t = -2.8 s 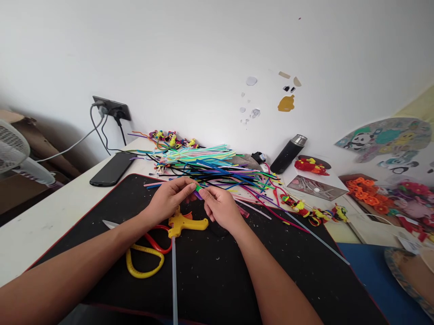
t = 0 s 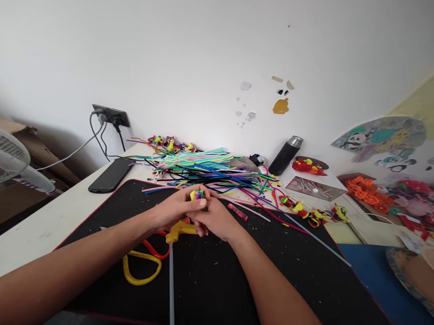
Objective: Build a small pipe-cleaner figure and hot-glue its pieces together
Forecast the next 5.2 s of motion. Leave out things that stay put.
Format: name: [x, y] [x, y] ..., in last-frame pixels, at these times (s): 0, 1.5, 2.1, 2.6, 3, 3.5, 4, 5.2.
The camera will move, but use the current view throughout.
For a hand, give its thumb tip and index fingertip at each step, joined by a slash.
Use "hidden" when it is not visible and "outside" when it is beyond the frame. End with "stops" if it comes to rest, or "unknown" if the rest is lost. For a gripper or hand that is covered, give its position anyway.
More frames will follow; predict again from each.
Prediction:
small green, purple and yellow pipe-cleaner bundle: [197, 195] hidden [208, 190] [186, 162] [206, 175] [203, 173] [203, 167] [214, 190]
left hand: [208, 201]/[208, 201] [227, 188]/[227, 205] [220, 195]/[217, 202] [201, 162]/[198, 169] [218, 190]/[211, 176] [217, 187]/[210, 173] [212, 174]/[214, 159] [221, 187]/[217, 186]
right hand: [180, 209]/[188, 213] [196, 205]/[188, 199] [192, 203]/[198, 207] [210, 180]/[197, 181] [236, 171]/[202, 170] [229, 176]/[196, 173] [224, 172]/[213, 177] [219, 177]/[218, 182]

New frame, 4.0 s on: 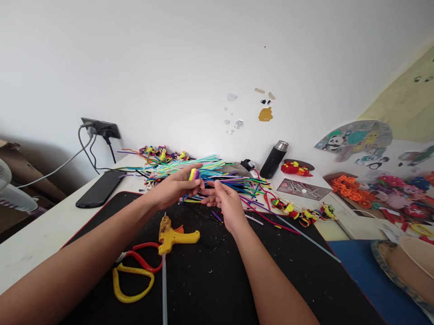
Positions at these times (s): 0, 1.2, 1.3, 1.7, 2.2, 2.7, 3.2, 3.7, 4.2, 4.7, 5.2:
small green, purple and yellow pipe-cleaner bundle: [195, 175] [206, 196] [206, 194] [206, 194] [208, 199] [209, 194] [212, 195] [211, 196] [208, 197] [207, 188] [208, 192]
left hand: [203, 181]/[205, 166] [211, 193]/[208, 193] [210, 191]/[207, 192] [210, 190]/[206, 194] [212, 196]/[207, 198] [215, 200]/[204, 197] [215, 197]/[205, 195] [217, 199]/[204, 197] [211, 213]/[218, 184] [213, 204]/[215, 186] [210, 204]/[218, 185]
right hand: [215, 178]/[205, 184] [209, 184]/[210, 188] [210, 183]/[209, 187] [209, 184]/[208, 188] [208, 186]/[211, 193] [210, 183]/[213, 191] [211, 183]/[215, 191] [210, 183]/[215, 192] [212, 182]/[214, 196] stops

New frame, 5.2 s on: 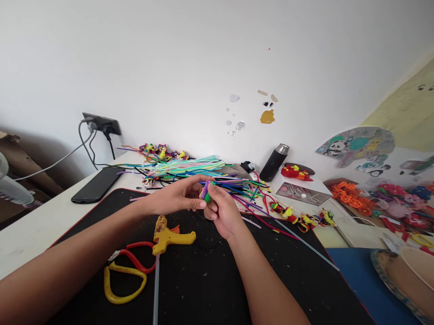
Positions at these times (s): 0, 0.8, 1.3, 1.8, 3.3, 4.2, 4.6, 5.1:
small green, purple and yellow pipe-cleaner bundle: [206, 192] [205, 187] [206, 188] [205, 188] [203, 188] [201, 186] [194, 178] [177, 188]
left hand: [208, 204]/[216, 186] [209, 200]/[210, 183] [208, 202]/[213, 182] [207, 198]/[212, 180] [203, 200]/[209, 178] [200, 192]/[204, 188] [197, 185]/[199, 181] [178, 192]/[182, 193]
right hand: [211, 182]/[209, 196] [208, 183]/[208, 199] [209, 183]/[209, 199] [209, 182]/[208, 199] [201, 187]/[206, 198] [197, 189]/[195, 192] [201, 186]/[197, 194] [206, 184]/[199, 202]

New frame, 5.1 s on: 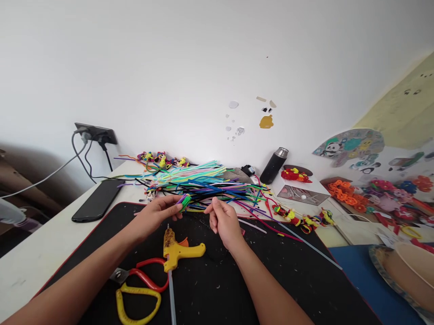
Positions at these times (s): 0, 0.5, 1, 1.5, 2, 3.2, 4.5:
small green, purple and yellow pipe-cleaner bundle: [184, 200] [181, 200] [176, 198] [176, 187] [189, 194] [206, 203] [204, 203]
left hand: [186, 206]/[189, 204] [181, 202]/[185, 200] [178, 201]/[182, 198] [178, 188]/[180, 188] [189, 196]/[192, 195] [206, 202]/[202, 200] [203, 200]/[197, 201]
right hand: [213, 196]/[206, 213] [205, 198]/[200, 210] [203, 195]/[197, 207] [205, 196]/[198, 209] [204, 201]/[200, 212] [211, 196]/[208, 202] [215, 194]/[205, 196]

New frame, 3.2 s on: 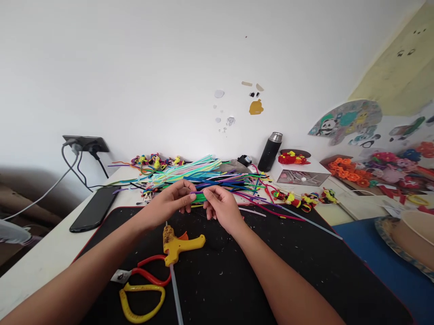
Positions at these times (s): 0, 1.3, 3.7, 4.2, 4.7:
small green, purple and yellow pipe-cleaner bundle: [199, 196] [198, 197] [187, 210] [184, 215] [184, 214]
right hand: [203, 189]/[203, 196] [207, 185]/[199, 189] [190, 203]/[190, 209] [188, 207]/[188, 212] [187, 206]/[188, 211]

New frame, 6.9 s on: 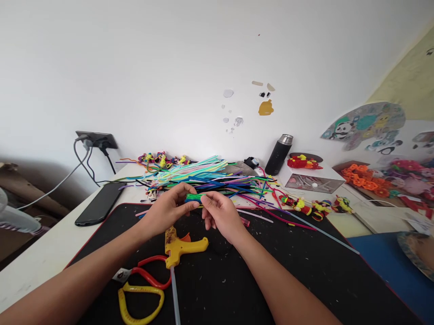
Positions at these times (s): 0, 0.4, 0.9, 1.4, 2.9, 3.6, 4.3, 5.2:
left hand: [200, 202]/[196, 196] [201, 203]/[196, 198] [200, 198]/[195, 199] [202, 210]/[199, 203] [205, 210]/[201, 212] [205, 208]/[200, 213] [204, 208]/[198, 212] [201, 209]/[197, 212]
right hand: [201, 195]/[199, 201] [199, 198]/[199, 206] [199, 199]/[198, 199] [198, 201]/[198, 200] [199, 198]/[198, 200] [199, 198]/[198, 199] [198, 201]/[196, 199] [196, 205]/[196, 202]

